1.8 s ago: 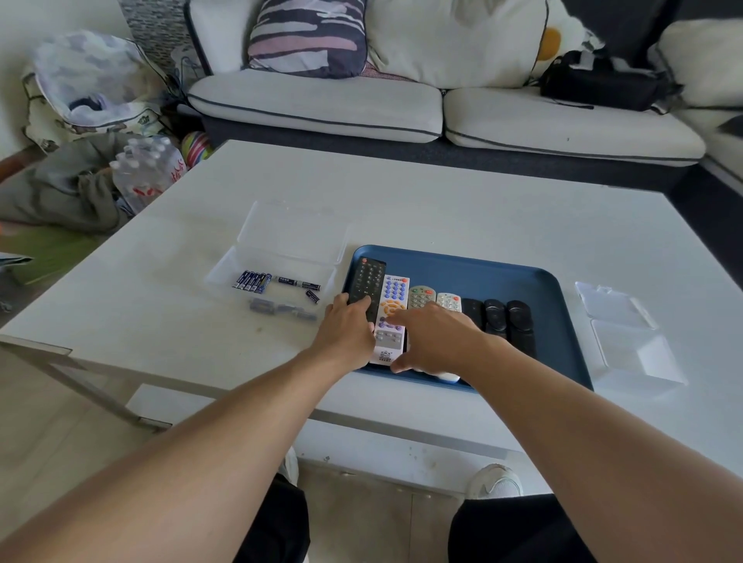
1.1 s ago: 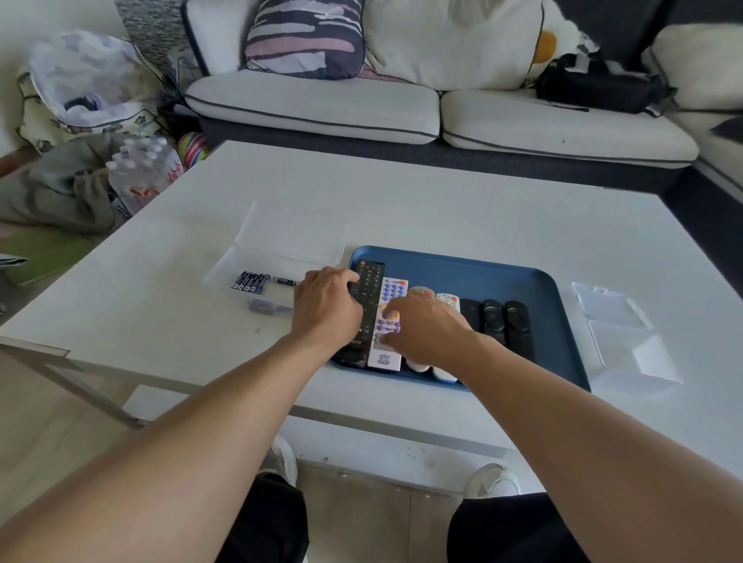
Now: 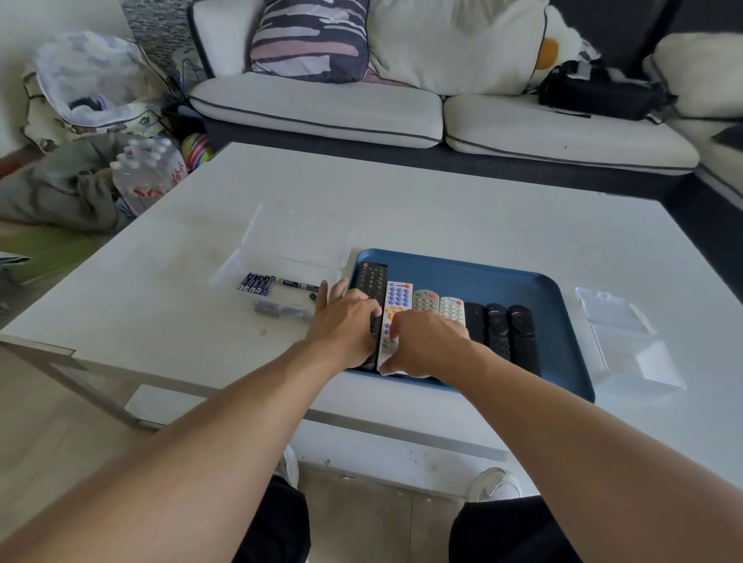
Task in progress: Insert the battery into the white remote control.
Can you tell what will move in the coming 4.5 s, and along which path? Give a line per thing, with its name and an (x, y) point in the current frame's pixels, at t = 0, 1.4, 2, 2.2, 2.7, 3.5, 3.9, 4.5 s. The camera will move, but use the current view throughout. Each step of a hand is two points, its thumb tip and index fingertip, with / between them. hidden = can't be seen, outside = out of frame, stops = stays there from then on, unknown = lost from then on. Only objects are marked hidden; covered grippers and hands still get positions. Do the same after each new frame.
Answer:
white-faced remote with black back: (395, 322) (391, 335) (406, 308) (403, 282) (396, 257) (373, 248) (371, 258) (381, 259)
black battery cover: hidden hidden hidden hidden (446, 280) (425, 305) (423, 326) (403, 361)
dark blue battery: hidden hidden hidden hidden hidden (396, 287) (376, 292) (379, 297)
dark blue battery: hidden hidden hidden hidden hidden (403, 284) (384, 291) (387, 298)
left hand: (356, 328)/(381, 308) (355, 328)/(379, 309) (361, 318)/(374, 323) (405, 298)/(417, 309) (425, 276)/(413, 267) (399, 267)/(384, 267) (380, 265)/(384, 264) (387, 258)/(393, 257)
right hand: (376, 369)/(392, 333) (352, 363)/(401, 354) (397, 321)/(423, 337) (424, 291)/(430, 314) (449, 265)/(441, 292) (424, 302)/(428, 317) (421, 331)/(424, 335) (403, 373)/(398, 358)

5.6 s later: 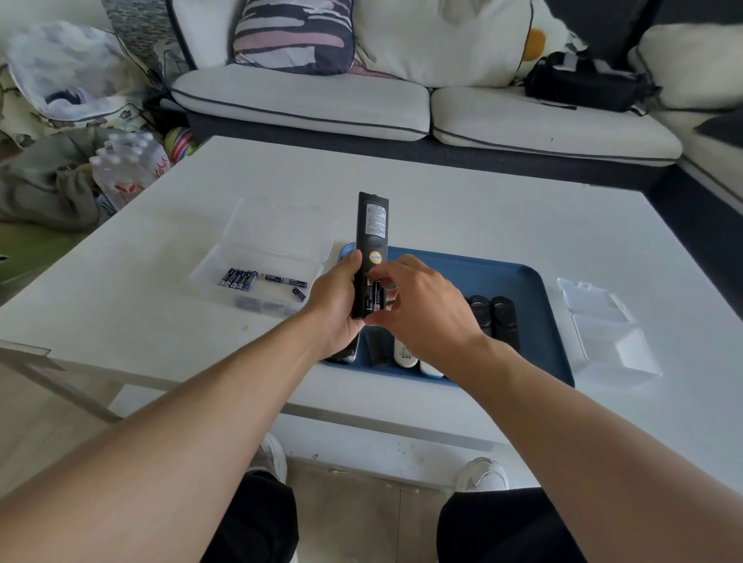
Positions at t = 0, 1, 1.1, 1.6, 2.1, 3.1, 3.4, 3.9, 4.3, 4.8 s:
white-faced remote with black back: (371, 254) (378, 261) (381, 259) (383, 261) (381, 264) (359, 268) (347, 276) (346, 284) (351, 280) (373, 301)
dark blue battery: (370, 297) (379, 298) (385, 298) (421, 302) hidden hidden (425, 298) hidden hidden hidden
dark blue battery: (378, 297) hidden hidden (377, 298) (370, 304) (357, 300) (419, 290) hidden hidden hidden
left hand: (359, 257)/(384, 263) (365, 261)/(387, 266) (368, 257)/(389, 266) (366, 255)/(392, 271) (369, 260)/(394, 282) (352, 260)/(375, 278) (342, 259)/(360, 278) (350, 272)/(351, 285) (361, 270)/(360, 286) (380, 290)/(374, 296)
right hand: (365, 316)/(366, 272) (377, 312)/(386, 285) (383, 302)/(391, 287) (405, 283)/(398, 285) (377, 313)/(369, 308) (362, 312)/(360, 305) (406, 276)/(411, 290) (375, 356)/(373, 350) (374, 378)/(381, 363) (416, 298)/(432, 302)

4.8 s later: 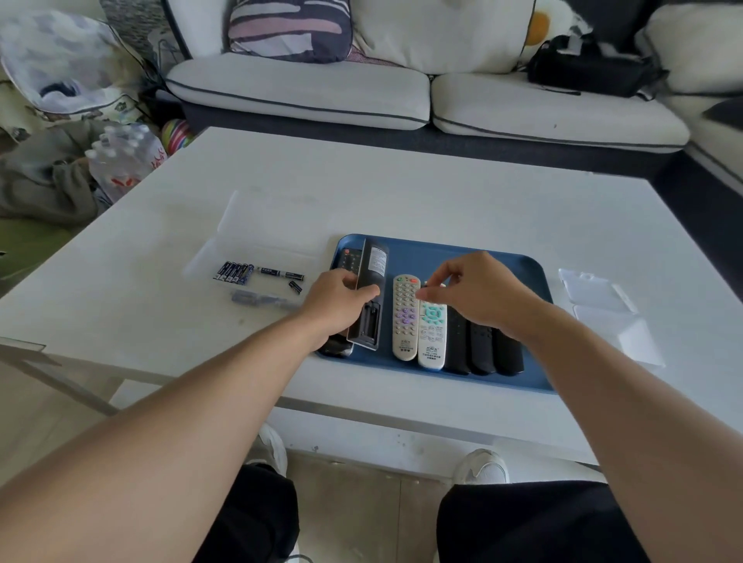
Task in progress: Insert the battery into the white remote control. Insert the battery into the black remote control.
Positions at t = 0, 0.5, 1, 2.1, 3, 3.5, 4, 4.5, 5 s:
white-faced remote with black back: (369, 294) (386, 309) (373, 313) (310, 296) stops
clear plastic battery box with hinged lid: (258, 270) (258, 270) (258, 270) (258, 270) (258, 270) (258, 270) (253, 291) (256, 299) (254, 299)
left hand: (377, 283)/(371, 289) (383, 305)/(364, 314) (375, 301)/(354, 291) (424, 278)/(417, 271) (355, 270)/(366, 266) (266, 284)/(276, 273) (231, 305)/(251, 286) (258, 312)/(261, 288) (255, 313)/(253, 286)
right hand: (413, 290)/(430, 294) (400, 306)/(415, 303) (399, 317)/(407, 315) (607, 311)/(583, 303) (460, 277)/(434, 275) (329, 274)/(316, 270) (296, 287)/(284, 280) (297, 294)/(286, 292) (289, 293)/(279, 296)

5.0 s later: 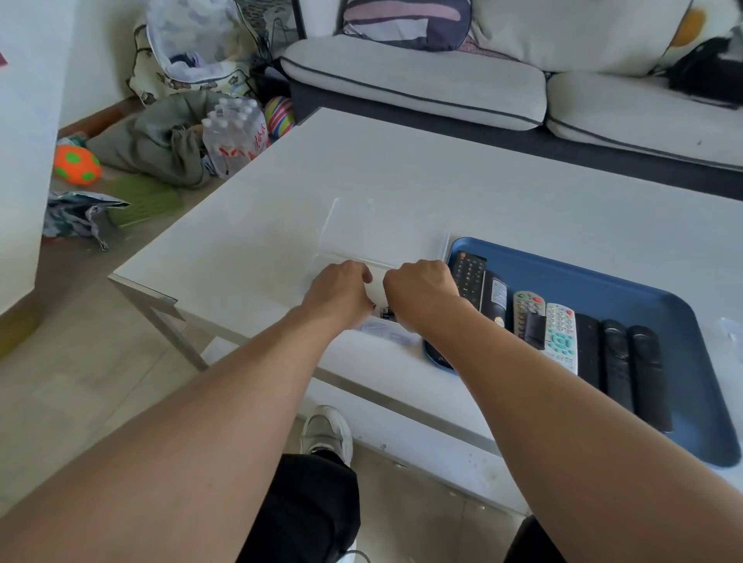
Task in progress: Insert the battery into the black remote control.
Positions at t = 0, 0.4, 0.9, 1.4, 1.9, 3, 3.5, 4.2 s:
white-faced remote with black back: (496, 306) (496, 306) (547, 330) (559, 344) (567, 346) (576, 302) (621, 245) (642, 241)
dark blue battery: hidden (435, 246) (539, 273) (582, 289) (580, 294) (570, 283) (544, 257) (555, 265)
dark blue battery: hidden (442, 247) (559, 286) (600, 305) hidden hidden (592, 271) (614, 269)
left hand: (366, 303)/(365, 276) (358, 263)/(378, 245) (493, 341)/(488, 324) (500, 352)/(488, 343) (500, 351)/(489, 340) (514, 313)/(494, 310) (524, 248)/(523, 249) (537, 237)/(533, 232)
right hand: (409, 291)/(400, 293) (430, 261)/(430, 263) (549, 268)/(543, 259) (596, 285)/(587, 273) (591, 288)/(584, 280) (576, 289)/(565, 272) (552, 263)/(545, 255) (577, 260)/(568, 245)

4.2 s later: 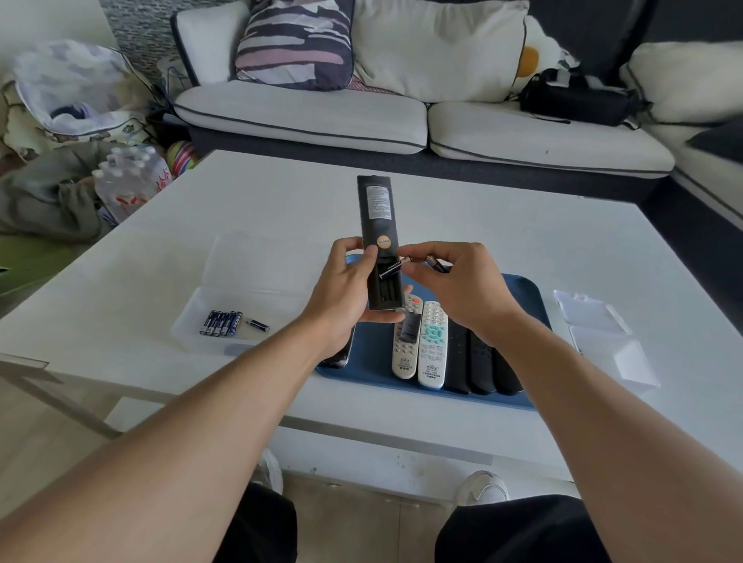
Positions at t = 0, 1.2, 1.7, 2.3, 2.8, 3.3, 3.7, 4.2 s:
white-faced remote with black back: (381, 243) (399, 262) (379, 265) (366, 256) (365, 253) (368, 258) (376, 264) (392, 263)
dark blue battery: (394, 268) (397, 305) (397, 303) (385, 295) (386, 292) (383, 298) (388, 304) (400, 306)
dark blue battery: (438, 265) (444, 279) (445, 278) (421, 273) (420, 280) (388, 294) (404, 275) (402, 296)
left hand: (374, 247)/(375, 243) (404, 282)/(404, 270) (397, 283)/(394, 264) (384, 276)/(374, 252) (384, 274)/(373, 253) (381, 266)/(375, 255) (386, 261)/(385, 260) (403, 262)/(408, 261)
right hand: (407, 262)/(398, 250) (401, 294)/(417, 285) (413, 286)/(418, 282) (423, 283)/(417, 269) (422, 285)/(402, 281) (396, 299)/(386, 297) (408, 288)/(407, 269) (402, 287)/(399, 284)

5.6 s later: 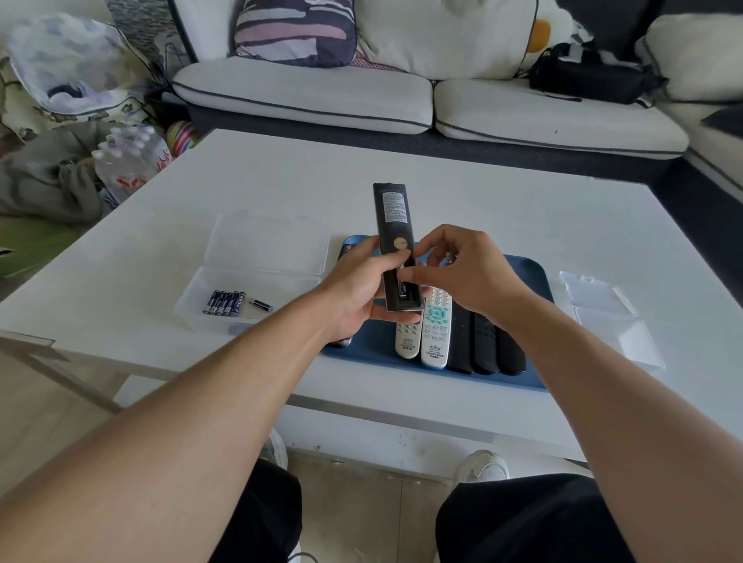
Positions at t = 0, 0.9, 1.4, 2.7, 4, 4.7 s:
white-faced remote with black back: (397, 246) (388, 240) (392, 246) (385, 232) (366, 239) (346, 235)
black battery cover: (414, 309) (414, 309) (414, 309) (414, 309) (408, 292) (394, 261)
dark blue battery: (401, 288) (397, 281) (403, 281) (396, 276) (376, 279) hidden
dark blue battery: (407, 281) (404, 276) (412, 268) (403, 277) (384, 278) hidden
left hand: (410, 252)/(416, 249) (397, 255)/(401, 244) (399, 258)/(402, 247) (402, 257)/(396, 235) (383, 265)/(379, 242) (379, 255)/(362, 241)
right hand: (400, 272)/(417, 258) (436, 259)/(427, 245) (423, 266)/(427, 249) (406, 289)/(421, 282) (395, 309)/(410, 288) (394, 268)/(377, 249)

